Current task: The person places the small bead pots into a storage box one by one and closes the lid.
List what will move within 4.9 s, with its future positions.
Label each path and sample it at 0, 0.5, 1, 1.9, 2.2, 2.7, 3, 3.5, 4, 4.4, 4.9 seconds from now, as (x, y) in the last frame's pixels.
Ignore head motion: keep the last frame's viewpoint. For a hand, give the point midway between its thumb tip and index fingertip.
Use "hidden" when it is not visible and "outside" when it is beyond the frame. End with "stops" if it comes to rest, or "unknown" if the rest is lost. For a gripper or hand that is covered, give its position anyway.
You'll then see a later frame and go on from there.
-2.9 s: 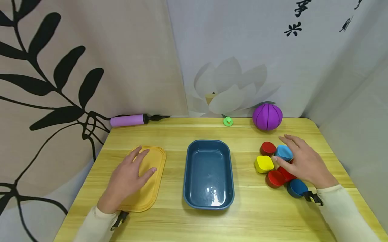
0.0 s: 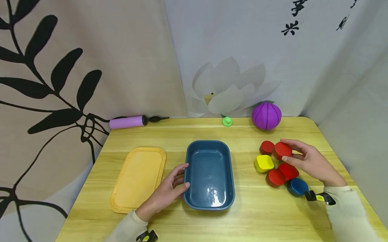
round red bead pot: (283, 151) (252, 151) (228, 161) (201, 191) (199, 196) stops
right hand: (278, 149) (248, 150) (223, 160) (195, 192) (193, 197) (194, 193) (205, 177) (237, 156) (265, 146) (275, 146) (278, 149)

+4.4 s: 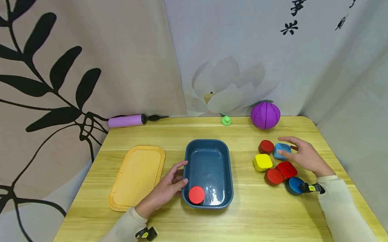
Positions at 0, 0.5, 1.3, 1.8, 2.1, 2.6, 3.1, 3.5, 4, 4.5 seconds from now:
square light blue bead pot: (282, 151) (283, 152) (284, 149) (278, 146) (266, 147) (243, 155) (225, 166) (215, 180) (211, 193) (211, 196)
right hand: (274, 145) (277, 149) (280, 148) (276, 146) (264, 147) (240, 154) (221, 166) (209, 181) (206, 194) (206, 196)

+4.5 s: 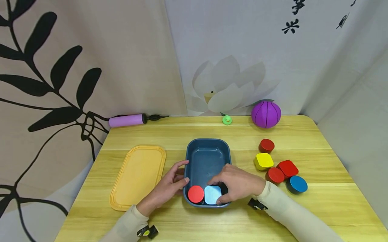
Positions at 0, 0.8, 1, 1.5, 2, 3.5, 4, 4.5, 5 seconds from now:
round blue bead pot: (296, 184) (296, 184) (296, 184) (296, 184) (296, 184) (301, 179) (289, 167) (264, 157) (239, 158)
right hand: (208, 195) (225, 168) (238, 163) (266, 160) (287, 164) (293, 176) (282, 165) (258, 155) (232, 157)

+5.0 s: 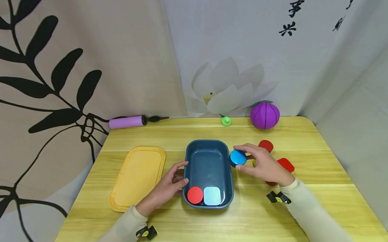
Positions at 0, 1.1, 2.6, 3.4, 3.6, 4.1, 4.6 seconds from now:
round blue bead pot: (238, 159) (201, 171) (195, 179) stops
right hand: (231, 158) (194, 173) (200, 169) (244, 161) (256, 161) (277, 163) (280, 166)

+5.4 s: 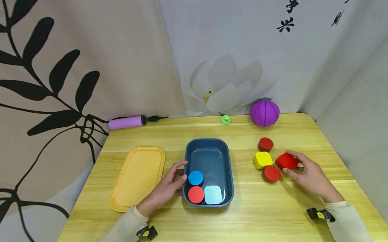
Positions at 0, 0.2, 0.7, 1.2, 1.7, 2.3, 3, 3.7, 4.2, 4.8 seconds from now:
square red bead pot: (287, 162) (289, 160) (277, 155) (254, 153) (229, 156) (214, 168) (211, 178) stops
right hand: (281, 160) (283, 157) (271, 153) (248, 151) (224, 155) (208, 168) (204, 178) (210, 167) (233, 159) (260, 157)

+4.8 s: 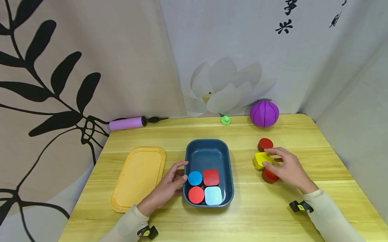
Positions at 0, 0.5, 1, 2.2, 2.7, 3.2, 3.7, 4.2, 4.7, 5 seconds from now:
round red bead pot: (270, 175) (270, 175) (271, 174) (246, 154) (224, 152) (203, 154) (196, 161) stops
right hand: (260, 157) (267, 168) (266, 172) (241, 153) (219, 152) (199, 154) (191, 161) (191, 165) (193, 161) (203, 155)

